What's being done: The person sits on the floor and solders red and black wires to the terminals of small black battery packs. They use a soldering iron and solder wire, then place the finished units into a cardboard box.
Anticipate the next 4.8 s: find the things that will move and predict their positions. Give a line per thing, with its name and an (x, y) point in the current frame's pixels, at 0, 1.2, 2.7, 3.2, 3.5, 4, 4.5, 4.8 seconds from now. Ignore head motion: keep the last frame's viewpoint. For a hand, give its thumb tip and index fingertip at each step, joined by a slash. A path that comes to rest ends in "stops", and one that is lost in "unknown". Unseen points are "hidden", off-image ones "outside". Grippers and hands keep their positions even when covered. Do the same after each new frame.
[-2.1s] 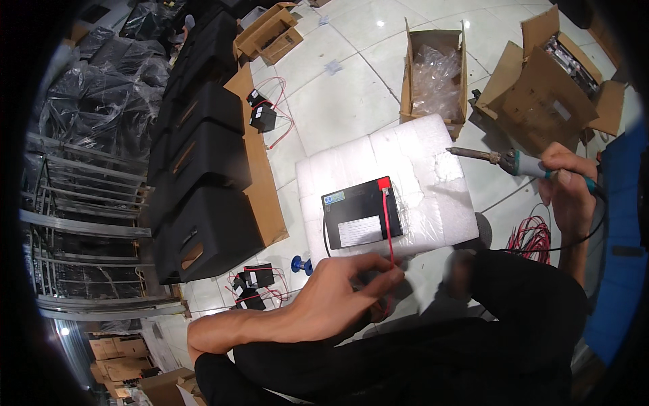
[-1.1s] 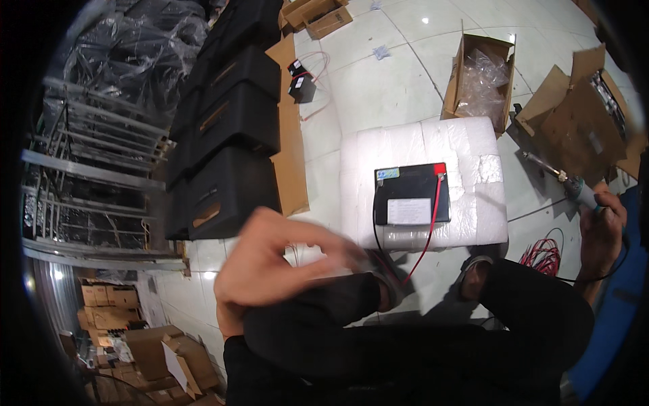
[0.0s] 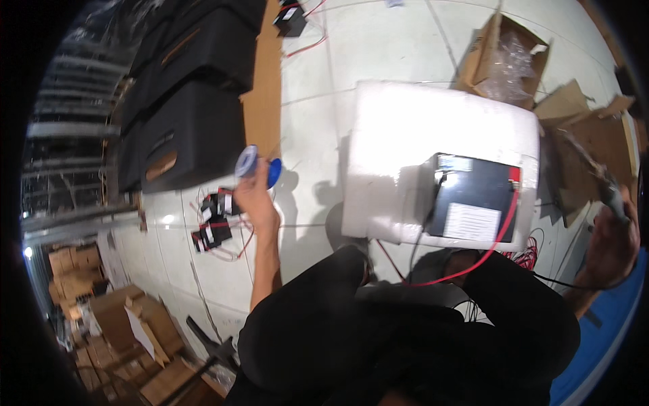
soldering iron with grey and teal handle: (609, 193) (524, 207) (518, 220) stops
blue spool of solder wire: (259, 167) (331, 161) (340, 168) (305, 156) (290, 174) (345, 173) (350, 173) (282, 150)
left hand: (263, 163)/(263, 158) (337, 173)/(336, 157) (353, 186)/(353, 155) (326, 167)/(310, 142) (327, 187)/(303, 154) (360, 186)/(357, 146) (362, 190)/(362, 148) (310, 157)/(291, 144)
right hand: (624, 239)/(613, 207) (566, 251)/(544, 213) (550, 272)/(540, 242) (547, 273)/(539, 246) (546, 280)/(536, 257) (548, 275)/(538, 251) stops

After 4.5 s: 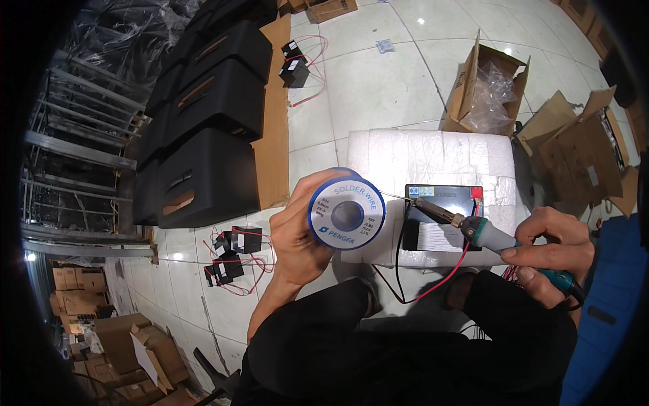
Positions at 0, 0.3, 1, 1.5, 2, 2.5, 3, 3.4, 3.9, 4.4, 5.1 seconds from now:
soldering iron with grey and teal handle: (485, 233) (484, 233) (482, 234) (482, 232) (483, 232) (483, 232) (483, 231) (497, 220) (520, 210) (530, 210) (482, 227)
blue spool of solder wire: (346, 210) (289, 192) (277, 203) (279, 204) (280, 204) (280, 204) (279, 205) (276, 205) (270, 204) (280, 202) (325, 204)
left hand: (353, 222)/(349, 187) (311, 196)/(295, 186) (304, 203)/(276, 182) (307, 205)/(279, 184) (307, 206)/(280, 184) (308, 206)/(279, 184) (307, 206)/(279, 184) (303, 206)/(275, 183) (288, 200)/(267, 181) (289, 198)/(277, 178) (329, 214)/(325, 198)
right hand: (522, 276)/(504, 255) (523, 276)/(506, 254) (522, 277)/(503, 262) (524, 277)/(503, 260) (522, 277)/(503, 259) (524, 277)/(505, 259) (524, 277)/(505, 256) (538, 265)/(517, 247) (558, 259)/(541, 235) (568, 258)/(551, 228) (525, 272)/(505, 241)

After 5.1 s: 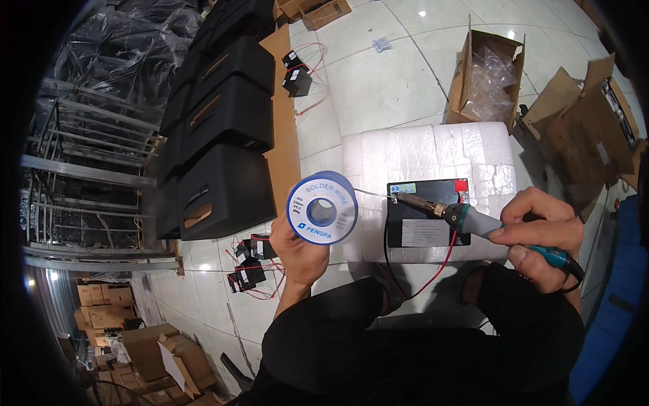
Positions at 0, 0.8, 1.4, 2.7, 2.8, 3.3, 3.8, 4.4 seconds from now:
soldering iron with grey and teal handle: (469, 219) (469, 230) (470, 233) (487, 214) (487, 214) (572, 169) (614, 192) (600, 268)
blue spool of solder wire: (322, 207) (315, 211) (304, 209) (280, 214) (273, 214) (296, 223) (314, 258) (314, 258)
left hand: (327, 217)/(321, 202) (332, 219)/(329, 202) (326, 214)/(323, 199) (317, 213)/(301, 202) (320, 212)/(293, 192) (299, 217)/(298, 216) (314, 246)/(319, 257) (305, 242)/(308, 250)
right hand: (519, 265)/(494, 233) (509, 272)/(490, 251) (507, 278)/(487, 259) (529, 264)/(506, 236) (532, 263)/(509, 235) (601, 217)/(589, 181) (625, 234)/(622, 209) (598, 274)/(603, 267)

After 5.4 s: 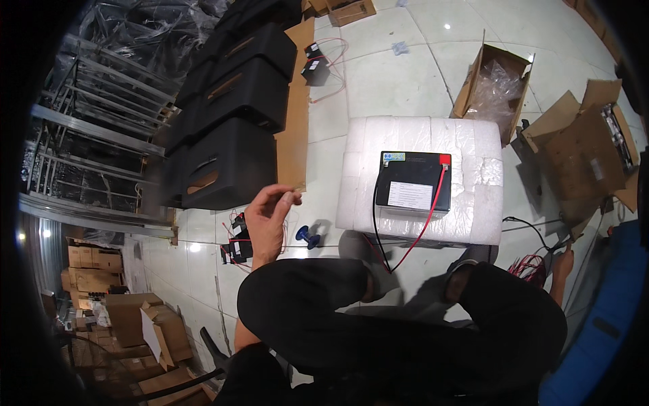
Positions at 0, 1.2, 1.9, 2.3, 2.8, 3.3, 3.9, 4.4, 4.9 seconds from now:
soldering iron with grey and teal handle: (560, 245) (545, 248) stops
black battery with red and black wires: (413, 184) (415, 219) (412, 217) (414, 214) (415, 214) (411, 201) (398, 180) (395, 180) (410, 175)
left hand: (289, 198)/(290, 190) (411, 235)/(398, 186) (411, 232)/(395, 188) (414, 234)/(393, 179) (410, 232)/(395, 178) (414, 222)/(394, 163) (426, 229)/(373, 143) (424, 243)/(378, 140) (428, 208)/(397, 150)
right hand: (564, 254)/(570, 241) (495, 203)/(498, 200) (448, 243)/(460, 244) (453, 239)/(462, 240) (457, 242)/(466, 243) (414, 262)/(418, 256) (381, 202)/(419, 191) (401, 181)/(425, 181) (409, 177)/(432, 194)

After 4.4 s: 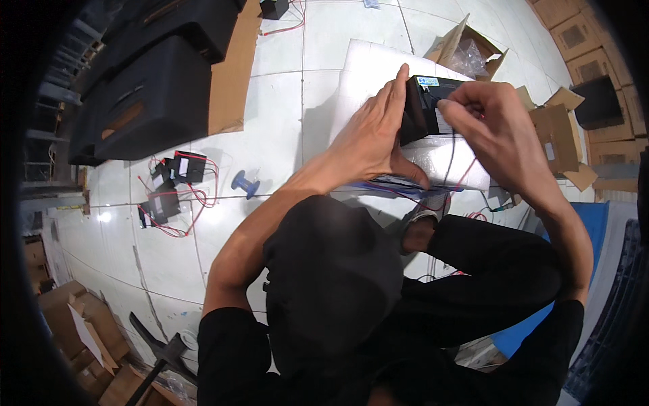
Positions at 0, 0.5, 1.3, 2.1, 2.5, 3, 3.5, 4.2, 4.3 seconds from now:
black battery with red and black wires: (430, 108) (428, 108) (424, 102) (436, 106) (456, 106) (485, 101) (444, 89) (384, 77) (387, 79)
left hand: (425, 184)/(399, 65) (430, 148)/(410, 82) (430, 136)/(398, 80) (412, 120)/(388, 84) (406, 122)/(383, 84) (401, 149)/(371, 80) (401, 130)/(376, 77) (403, 106)/(373, 54) (406, 107)/(375, 56)
right hand: (443, 109)/(455, 116) (455, 106)/(462, 130) (527, 82)/(520, 104) (482, 93)/(486, 94) (488, 85)/(490, 98) (514, 108)/(520, 128) (510, 141)/(522, 153) (530, 115)/(529, 132) (531, 113)/(528, 129)

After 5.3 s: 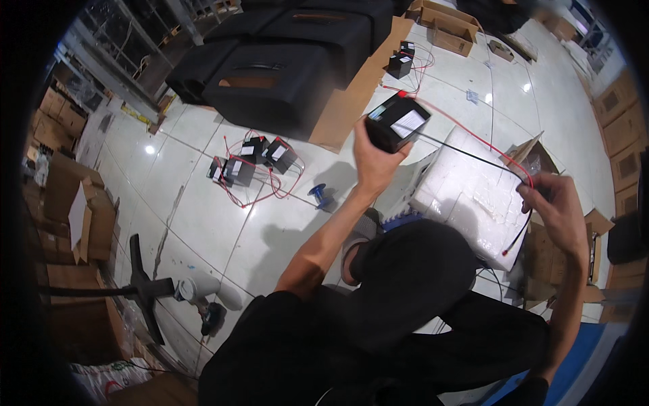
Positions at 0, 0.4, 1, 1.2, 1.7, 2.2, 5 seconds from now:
black battery with red and black wires: (396, 122) (371, 139) (375, 138) (381, 119) (403, 72) stops
left hand: (411, 145)/(373, 114) (373, 156)/(346, 146) (374, 166)/(348, 156) (380, 143)/(354, 137) (380, 168)/(371, 156) (361, 250)/(363, 239) unknown
right hand: (523, 192)/(521, 194) (452, 97)/(456, 97) (503, 242)/(506, 221) (508, 233)/(510, 215) (497, 254)/(495, 246) (470, 263)/(470, 258) (482, 247)/(483, 239)

